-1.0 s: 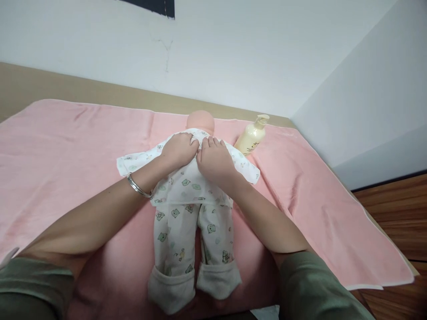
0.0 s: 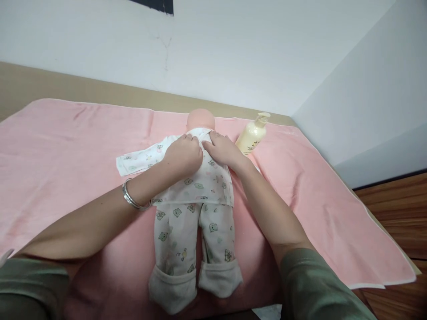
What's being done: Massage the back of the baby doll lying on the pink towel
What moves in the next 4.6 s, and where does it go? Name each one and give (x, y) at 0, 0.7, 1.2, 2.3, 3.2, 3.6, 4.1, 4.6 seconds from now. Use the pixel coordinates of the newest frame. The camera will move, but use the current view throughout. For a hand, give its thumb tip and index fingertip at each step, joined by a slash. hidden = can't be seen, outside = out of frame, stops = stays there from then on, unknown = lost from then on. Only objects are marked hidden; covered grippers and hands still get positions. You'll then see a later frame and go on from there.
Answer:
left hand: (196, 146)/(195, 150) (198, 146)/(196, 148) (196, 138)/(195, 142) (196, 138)/(195, 140) (200, 148)/(197, 146) (196, 140)/(194, 143) (196, 140)/(196, 146) (197, 140)/(199, 149)
right hand: (203, 139)/(205, 138) (203, 140)/(205, 137) (202, 139)/(204, 141) (204, 143)/(199, 148) (206, 136)/(208, 138) (203, 144)/(203, 142) (202, 147)/(202, 144) (205, 139)/(207, 142)

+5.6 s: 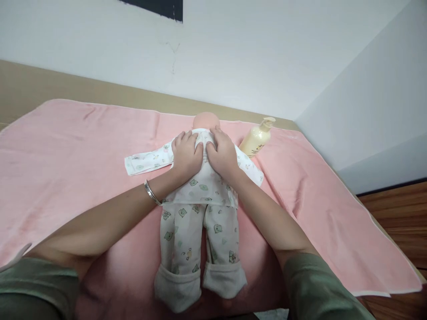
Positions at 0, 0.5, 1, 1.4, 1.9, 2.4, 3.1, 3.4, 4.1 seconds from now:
right hand: (210, 141)/(207, 129) (210, 142)/(205, 130) (225, 132)/(213, 115) (287, 101)/(283, 82) (281, 100)/(280, 79) (259, 110)/(251, 112) (262, 112)/(255, 115) (261, 114)/(253, 117) (256, 119)/(259, 111)

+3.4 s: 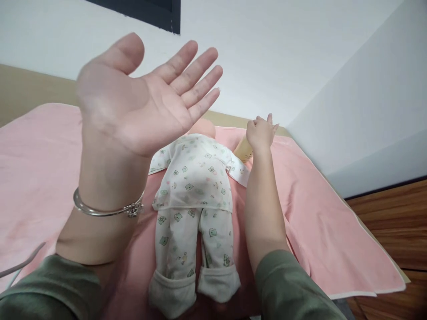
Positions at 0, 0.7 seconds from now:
left hand: (140, 63)/(196, 44) (145, 79)/(196, 53)

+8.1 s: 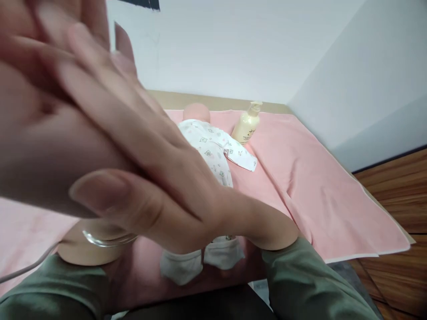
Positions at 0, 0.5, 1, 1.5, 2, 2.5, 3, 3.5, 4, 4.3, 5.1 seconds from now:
baby doll in white patterned pajamas: (206, 169) (206, 169) (206, 169) (199, 178) (199, 178) (198, 179) stops

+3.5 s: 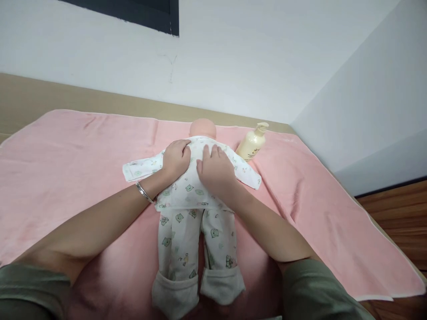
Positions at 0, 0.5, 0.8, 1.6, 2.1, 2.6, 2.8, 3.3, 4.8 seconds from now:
left hand: (186, 147)/(192, 142) (187, 147)/(191, 142) (186, 147)/(190, 142) (194, 155)/(202, 148) (196, 152)/(198, 143) (194, 147)/(197, 140) (200, 156)/(201, 145) (196, 149)/(197, 140) (198, 148)/(200, 148)
right hand: (199, 158)/(205, 145) (203, 153)/(210, 142) (195, 158)/(191, 145) (203, 146)/(209, 142) (204, 151)/(206, 144) (201, 155)/(201, 148) (205, 147)/(206, 142) (205, 155)/(203, 151) (206, 152)/(203, 150)

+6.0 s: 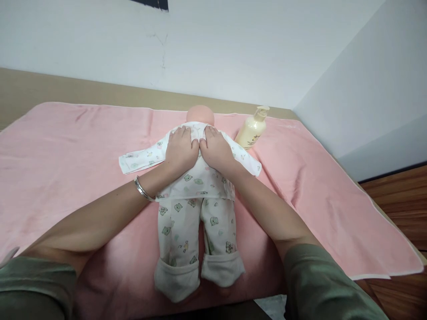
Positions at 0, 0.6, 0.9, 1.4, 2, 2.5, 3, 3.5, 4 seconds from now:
left hand: (193, 138)/(192, 131) (198, 142)/(199, 136) (196, 136)/(194, 135) (196, 140)/(196, 138) (195, 142)/(199, 142) (199, 141)/(200, 140) (197, 139)/(199, 135) stops
right hand: (202, 137)/(202, 129) (205, 139)/(204, 141) (204, 141)/(204, 145) (203, 136)/(204, 138) (206, 132)/(207, 135) (206, 136)/(207, 139) (204, 142)/(203, 142) (203, 138)/(205, 131) (203, 137)/(205, 130)

